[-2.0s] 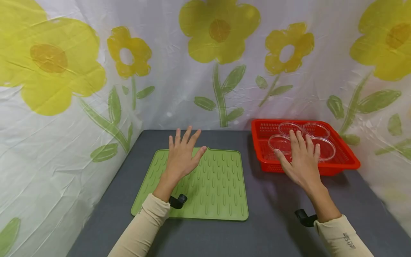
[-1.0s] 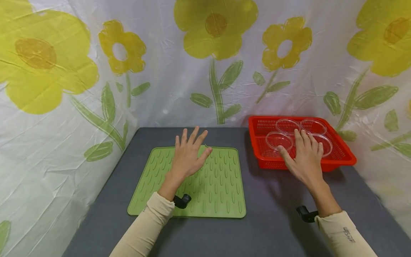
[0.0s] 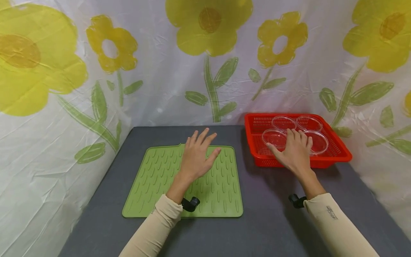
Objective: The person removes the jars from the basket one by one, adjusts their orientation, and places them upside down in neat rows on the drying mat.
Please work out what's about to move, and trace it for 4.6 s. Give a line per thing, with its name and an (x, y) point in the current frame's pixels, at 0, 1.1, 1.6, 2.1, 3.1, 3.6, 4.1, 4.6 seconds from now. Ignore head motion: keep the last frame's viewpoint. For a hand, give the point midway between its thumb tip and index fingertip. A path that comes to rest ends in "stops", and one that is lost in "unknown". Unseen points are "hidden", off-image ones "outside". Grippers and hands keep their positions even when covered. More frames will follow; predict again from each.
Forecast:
clear plastic jar: (272, 145) (272, 145) (272, 145) (270, 143) (273, 136) (269, 131) (257, 138) (248, 148)
left hand: (214, 141) (232, 149) unknown
right hand: (274, 137) (271, 138) (271, 139) (270, 136) (274, 128) (270, 123) (256, 129) (246, 142)

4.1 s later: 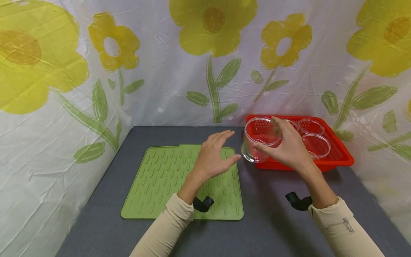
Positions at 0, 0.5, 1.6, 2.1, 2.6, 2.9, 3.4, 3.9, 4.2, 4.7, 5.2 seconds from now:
clear plastic jar: (260, 140) (251, 151) (239, 161) (234, 158) (233, 159) (233, 160) (233, 160) (234, 162) (234, 163) stops
left hand: (234, 144) (238, 148) (233, 157) (225, 156) (223, 156) (222, 158) (222, 158) (225, 159) (228, 159) (228, 161) (227, 163)
right hand: (259, 131) (248, 144) (238, 155) (238, 156) (234, 160) (232, 161) (233, 162) (234, 163) (233, 165) stops

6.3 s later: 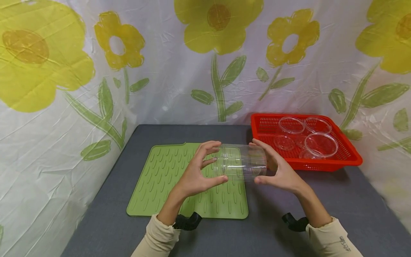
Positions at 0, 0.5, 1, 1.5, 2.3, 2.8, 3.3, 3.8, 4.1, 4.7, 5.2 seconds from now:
clear plastic jar: (240, 162) (240, 161) (234, 164) (230, 166) (227, 167) (223, 161) (219, 158) (209, 157) (204, 153) (185, 145) (167, 146)
left hand: (220, 161) (219, 161) (224, 162) (227, 166) (223, 168) (215, 163) (210, 161) (199, 160) (177, 159) (157, 175) unknown
right hand: (249, 158) (249, 157) (241, 159) (233, 162) (226, 164) (229, 156) (223, 154) (213, 153) (208, 148) (187, 137) (169, 138)

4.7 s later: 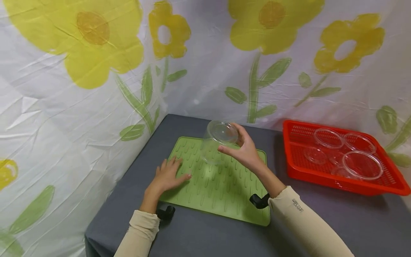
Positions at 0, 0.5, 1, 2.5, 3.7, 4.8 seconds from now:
clear plastic jar: (219, 142) (199, 140) (194, 140) (186, 141) stops
right hand: (221, 134) (200, 132) (194, 132) (189, 134) (214, 140) (245, 143)

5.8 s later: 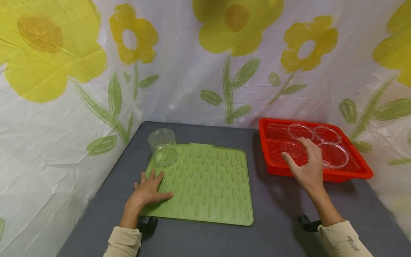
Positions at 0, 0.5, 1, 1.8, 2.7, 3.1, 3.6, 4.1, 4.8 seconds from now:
clear plastic jar: (327, 161) (327, 161) (326, 160) (326, 157) (329, 146) (321, 147) (305, 155) (278, 166) (251, 172)
right hand: (285, 146) (324, 150) (327, 153) (328, 151) (333, 140) (325, 142) (308, 150) (280, 159) (250, 165)

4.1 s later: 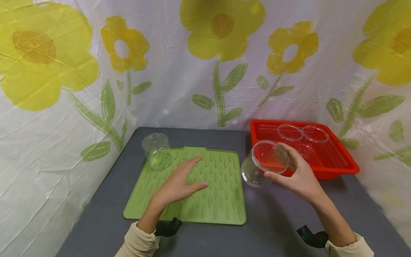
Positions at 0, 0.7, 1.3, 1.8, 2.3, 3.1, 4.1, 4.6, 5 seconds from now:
clear plastic jar: (265, 164) (238, 171) (232, 172) (228, 167) (229, 168) (229, 171) (231, 179) (229, 180) (227, 177)
left hand: (202, 168) (232, 168) (227, 166) (220, 161) (218, 157) (219, 161) (225, 169) (223, 171) (217, 169)
right hand: (268, 157) (239, 165) (234, 167) (235, 168) (233, 169) (232, 172) (230, 181) (229, 182) (234, 181)

